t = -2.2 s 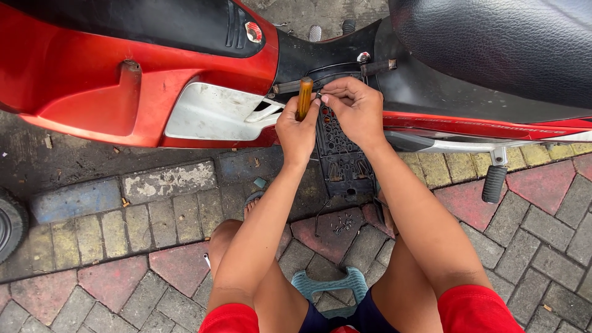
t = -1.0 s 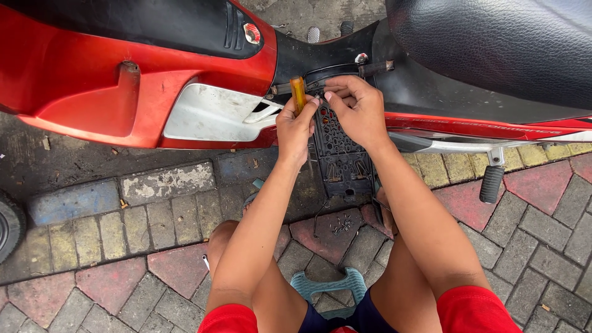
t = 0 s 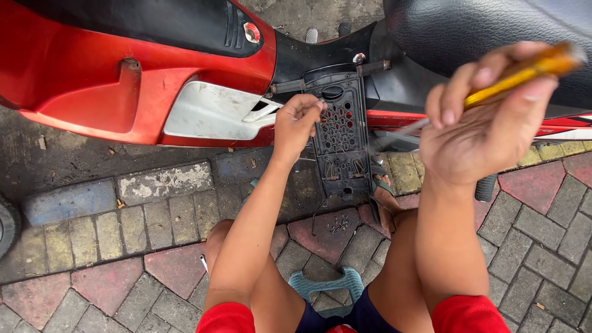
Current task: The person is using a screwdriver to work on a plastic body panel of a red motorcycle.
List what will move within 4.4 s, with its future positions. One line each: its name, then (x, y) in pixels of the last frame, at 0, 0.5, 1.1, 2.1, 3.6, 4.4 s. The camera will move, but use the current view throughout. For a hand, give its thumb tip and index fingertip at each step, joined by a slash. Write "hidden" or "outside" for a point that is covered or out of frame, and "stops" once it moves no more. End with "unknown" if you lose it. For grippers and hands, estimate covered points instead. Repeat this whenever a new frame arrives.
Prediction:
amber-handled screwdriver: (472, 100) (357, 109) (368, 102) (357, 103) (354, 110) (387, 112)
black perforated luggage rack panel: (339, 137) (339, 137) (339, 137) (340, 146) stops
small metal screw: (323, 101) (335, 105) hidden (331, 102) hidden hidden
left hand: (320, 106)/(322, 104) (330, 111)/(332, 106) (306, 104)/(292, 103) (318, 105)/(327, 103) (327, 114)/(323, 103) (324, 110)/(330, 104)
right hand: (539, 86)/(518, 47) (341, 106)/(341, 96) (352, 98)/(351, 93) (339, 105)/(338, 99) (334, 107)/(335, 104) (391, 105)/(383, 90)

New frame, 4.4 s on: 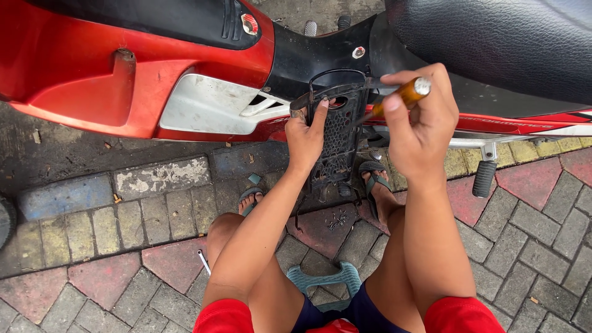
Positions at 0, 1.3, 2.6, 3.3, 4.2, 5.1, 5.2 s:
amber-handled screwdriver: (388, 105) (380, 129) (411, 109) (399, 116) (370, 134) (374, 126) (372, 127)
left hand: (324, 104)/(330, 98) (322, 104)/(325, 107) (323, 104)/(318, 129) (323, 103)/(316, 130) (321, 103)/(321, 124) stops
right hand: (393, 98)/(385, 83) (385, 153)/(399, 124) (437, 115)/(479, 108) (409, 135)/(455, 124) (384, 154)/(390, 145) (378, 148)/(395, 129) (373, 152)/(391, 137)

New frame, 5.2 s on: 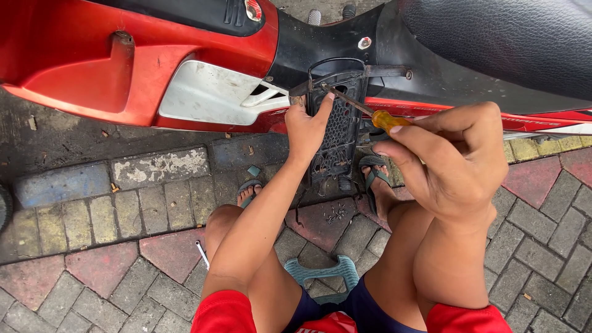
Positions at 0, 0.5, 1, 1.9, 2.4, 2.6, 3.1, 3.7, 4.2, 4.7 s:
amber-handled screwdriver: (380, 118) (368, 118) (367, 116) (363, 113) (373, 107) (374, 108) (418, 135) (409, 187) (406, 228) hidden
black perforated luggage rack panel: (336, 127) (334, 126) (332, 125) (333, 124) (334, 124) (334, 124) (333, 124) (331, 126) (334, 116) (332, 112)
left hand: (330, 96)/(324, 114) (326, 93)/(320, 101) (325, 89)/(318, 96) (322, 92)/(315, 97) (321, 92)/(315, 84) (323, 93)/(319, 91) (317, 98)/(325, 84) (313, 85)/(314, 80) (309, 83)/(311, 73) (302, 84)/(305, 73)
right hand: (380, 145)/(399, 130) (375, 142)/(391, 124) (369, 142)/(390, 122) (369, 136)/(383, 110) (372, 127)/(401, 105) (378, 126)/(403, 110) (421, 123)/(452, 123) (401, 141)/(400, 147) (379, 198)/(391, 204) (359, 186)/(360, 192)

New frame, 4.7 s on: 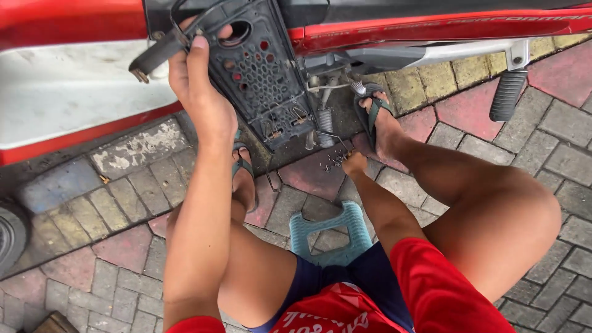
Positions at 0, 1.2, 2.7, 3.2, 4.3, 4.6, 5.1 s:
amber-handled screwdriver: hidden hidden hidden hidden (264, 36) (252, 32) (243, 44)
black perforated luggage rack panel: (261, 74) (264, 72) (265, 68) (264, 74) (261, 85) (258, 88) (256, 90)
small metal screw: hidden hidden hidden hidden (222, 38) (213, 35) (209, 43)
left hand: (198, 45)/(197, 24) (213, 46)/(204, 23) (226, 44)/(210, 17) (218, 36)/outside (215, 41)/outside stops
right hand: (352, 130)/(355, 137) (342, 146)/(344, 150) (329, 151)/(332, 153) (322, 175)/(327, 171) (236, 35)/(222, 25) (225, 34)/(214, 25) (221, 41)/(210, 36)

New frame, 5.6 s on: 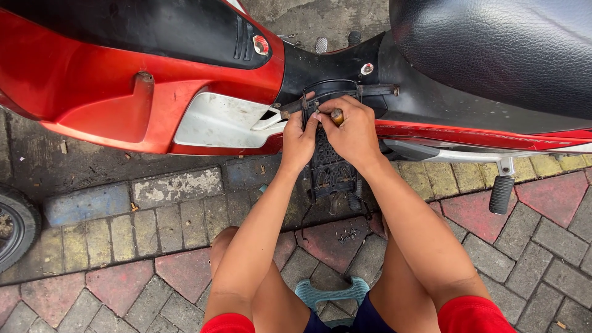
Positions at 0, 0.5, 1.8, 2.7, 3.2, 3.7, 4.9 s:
amber-handled screwdriver: (337, 117) (337, 117) (339, 118) (436, 135) (402, 146) (369, 137) (355, 140)
left hand: (313, 113)/(312, 91) (313, 115)/(298, 102) (312, 114)/(313, 109) stops
right hand: (322, 113)/(320, 108) (322, 113)/(320, 109) (323, 112)/(318, 108) (442, 123)/(465, 114) (416, 159)/(447, 123) (391, 157)/(411, 139) (356, 163)/(375, 146)

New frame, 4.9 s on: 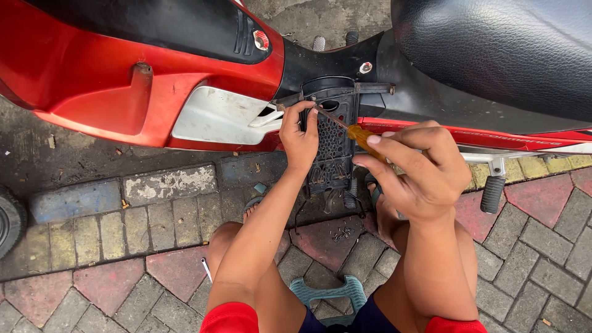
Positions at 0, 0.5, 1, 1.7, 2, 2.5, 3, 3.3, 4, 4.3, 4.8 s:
amber-handled screwdriver: (356, 133) (355, 134) (350, 134) (350, 133) (351, 135) (348, 136) (348, 136) (346, 137) (337, 134) (335, 133) (342, 135)
right hand: (357, 156)/(376, 140) (362, 155)/(361, 144) (358, 159)/(362, 142) (377, 153)/(366, 133) (361, 154)/(367, 131) (365, 156)/(363, 133) (359, 157)/(362, 134) (372, 158)/(362, 128) (355, 161)/(350, 134) (343, 163)/(347, 135) (364, 161)/(343, 144)

